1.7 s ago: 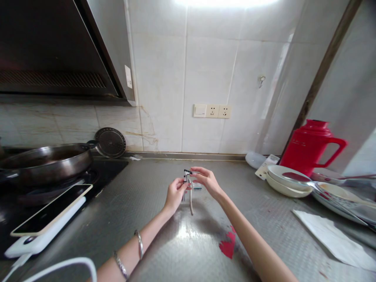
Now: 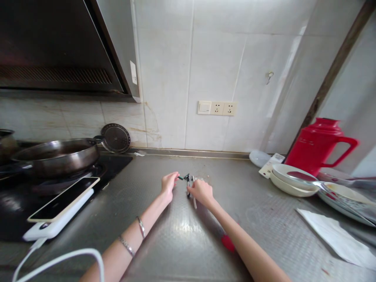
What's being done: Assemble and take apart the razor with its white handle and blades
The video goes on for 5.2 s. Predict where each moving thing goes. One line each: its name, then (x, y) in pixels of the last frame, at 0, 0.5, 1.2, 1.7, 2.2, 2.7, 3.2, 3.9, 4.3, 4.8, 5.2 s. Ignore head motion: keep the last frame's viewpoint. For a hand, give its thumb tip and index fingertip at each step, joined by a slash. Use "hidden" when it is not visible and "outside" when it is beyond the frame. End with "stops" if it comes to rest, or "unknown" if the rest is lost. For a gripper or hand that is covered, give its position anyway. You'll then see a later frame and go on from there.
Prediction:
black and silver razor: (188, 186) (189, 187) (189, 187) (189, 187) (189, 187) (189, 187) (189, 187) (189, 187) (189, 186) (190, 183) (190, 175)
long curved white handle: (194, 197) (194, 197) (194, 197) (194, 197) (194, 197) (194, 197) (194, 197) (194, 197) (194, 197) (197, 188) (197, 188)
green razor blade cartridge: (180, 178) (179, 177) (182, 178) (191, 175) (192, 176) (193, 177) (201, 179) (200, 181) (200, 179) hidden hidden
left hand: (178, 173)/(179, 173) (181, 180)/(180, 175) (182, 178)/(180, 173) (192, 179)/(192, 170) (192, 180)/(193, 171) (190, 179)/(191, 177) (189, 179)/(187, 181) (189, 183)/(185, 187) (190, 186)/(186, 190) (191, 189)/(187, 191) (191, 182)/(188, 186)
right hand: (190, 188)/(193, 190) (204, 176)/(205, 182) (208, 176)/(207, 179) (195, 176)/(194, 175) (195, 178)/(194, 178) (196, 178)/(194, 176) (204, 179)/(203, 178) (204, 181)/(201, 180) (205, 178)/(203, 179) (204, 176)/(202, 178) (197, 173)/(196, 173)

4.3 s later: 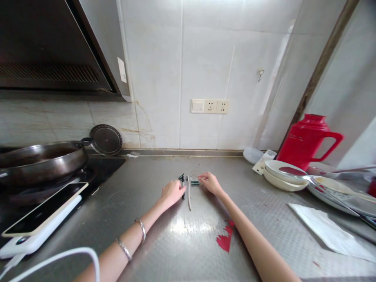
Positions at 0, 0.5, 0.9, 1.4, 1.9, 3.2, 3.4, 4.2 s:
black and silver razor: (183, 187) (184, 184) (184, 176) (193, 177) (234, 182) (244, 187) stops
long curved white handle: (189, 193) (189, 192) (188, 192) (189, 192) (191, 192) (208, 191) (219, 188) (248, 189)
left hand: (185, 187)/(181, 192) (185, 190)/(182, 192) (185, 183)/(183, 187) (193, 184)/(188, 190) (191, 193)/(186, 196) (208, 194)/(204, 195) (212, 191)/(207, 193) (192, 185)/(194, 174)
right hand: (200, 178)/(198, 179) (199, 176)/(196, 178) (191, 174)/(190, 173) (192, 176)/(191, 175) (234, 181)/(232, 182) (202, 180)/(204, 179) (214, 177)/(213, 177) (244, 183)/(242, 183)

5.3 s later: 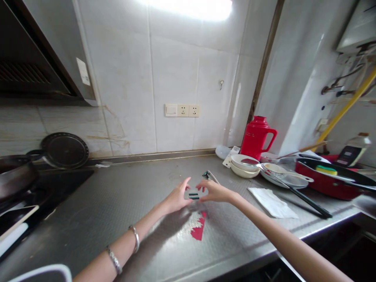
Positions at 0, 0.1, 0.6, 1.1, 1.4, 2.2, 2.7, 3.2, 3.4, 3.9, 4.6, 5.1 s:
clear plastic blade case: (193, 194) (193, 195) (220, 177) (222, 178) (222, 176) (219, 178) stops
left hand: (193, 201)/(191, 178) (193, 203)/(191, 179) (179, 191)/(176, 178) (170, 191)/(169, 181) (169, 192)/(168, 183) (168, 190)/(169, 186) (165, 190)/(165, 187) (164, 190)/(165, 188) (165, 191)/(166, 190) (161, 190)/(162, 189) (140, 190)/(138, 186) (140, 191)/(138, 186)
right hand: (200, 202)/(196, 190) (200, 203)/(195, 191) (224, 183)/(219, 175) (229, 181)/(224, 175) (228, 181)/(221, 171) (215, 185)/(214, 187) (221, 179)/(221, 183) (221, 186)/(221, 186) (221, 185)/(221, 186) (215, 175)/(215, 177) (187, 184)/(187, 183) (188, 185)/(187, 182)

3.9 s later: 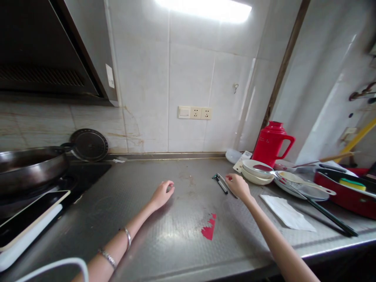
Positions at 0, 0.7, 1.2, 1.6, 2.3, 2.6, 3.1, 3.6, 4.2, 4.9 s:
black and silver razor: (221, 184) (221, 184) (221, 184) (221, 184) (221, 184) (221, 184) (221, 183) (199, 174) (184, 176) (168, 185)
left hand: (173, 188)/(174, 187) (154, 186)/(151, 182) (153, 187)/(151, 182) (153, 187)/(151, 182) (153, 186)/(151, 181) (153, 186)/(151, 181) (154, 186)/(152, 180) (191, 174)/(189, 182) (190, 178)/(188, 188) (170, 185)/(167, 187)
right hand: (227, 178)/(226, 180) (198, 185)/(197, 183) (198, 185)/(197, 183) (198, 185)/(196, 183) (217, 176)/(216, 175) (227, 186)/(226, 189) (225, 188)/(224, 189) (203, 181)/(202, 185) (190, 185)/(190, 187) (222, 183)/(225, 193)

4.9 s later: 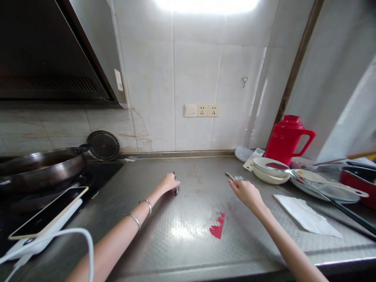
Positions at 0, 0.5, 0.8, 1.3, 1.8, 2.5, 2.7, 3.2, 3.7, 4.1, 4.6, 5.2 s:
long curved white handle: (233, 179) (233, 179) (236, 182) (232, 180) (197, 179) (186, 182) (187, 185) stops
clear plastic blade case: (239, 179) (239, 179) (239, 179) (239, 179) (239, 179) (239, 179) (239, 179) (240, 177) (243, 179) (241, 179) (219, 179) (196, 178)
right hand: (230, 181)/(234, 191) (242, 186)/(245, 189) (239, 185)/(244, 190) (236, 186)/(240, 191) (198, 186)/(202, 190) (186, 188)/(188, 189) (187, 185)/(191, 188) (235, 179)/(234, 175) (240, 184)/(242, 175) (239, 182)/(242, 177) unknown

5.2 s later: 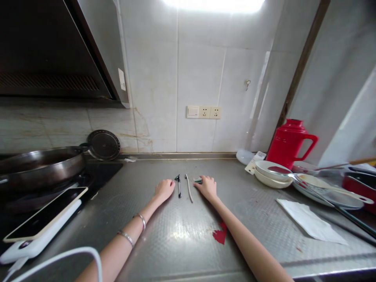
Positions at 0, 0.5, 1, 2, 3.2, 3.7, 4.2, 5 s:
black and silver razor: (179, 186) (179, 186) (179, 186) hidden (169, 182) (169, 183) (170, 178) (178, 175)
right hand: (195, 184)/(200, 177) (193, 185)/(199, 178) (212, 176)/(212, 176) (213, 178)/(212, 177) (214, 179)/(212, 177) (214, 179)/(212, 177) (214, 178)/(212, 176) (182, 170)/(180, 172)

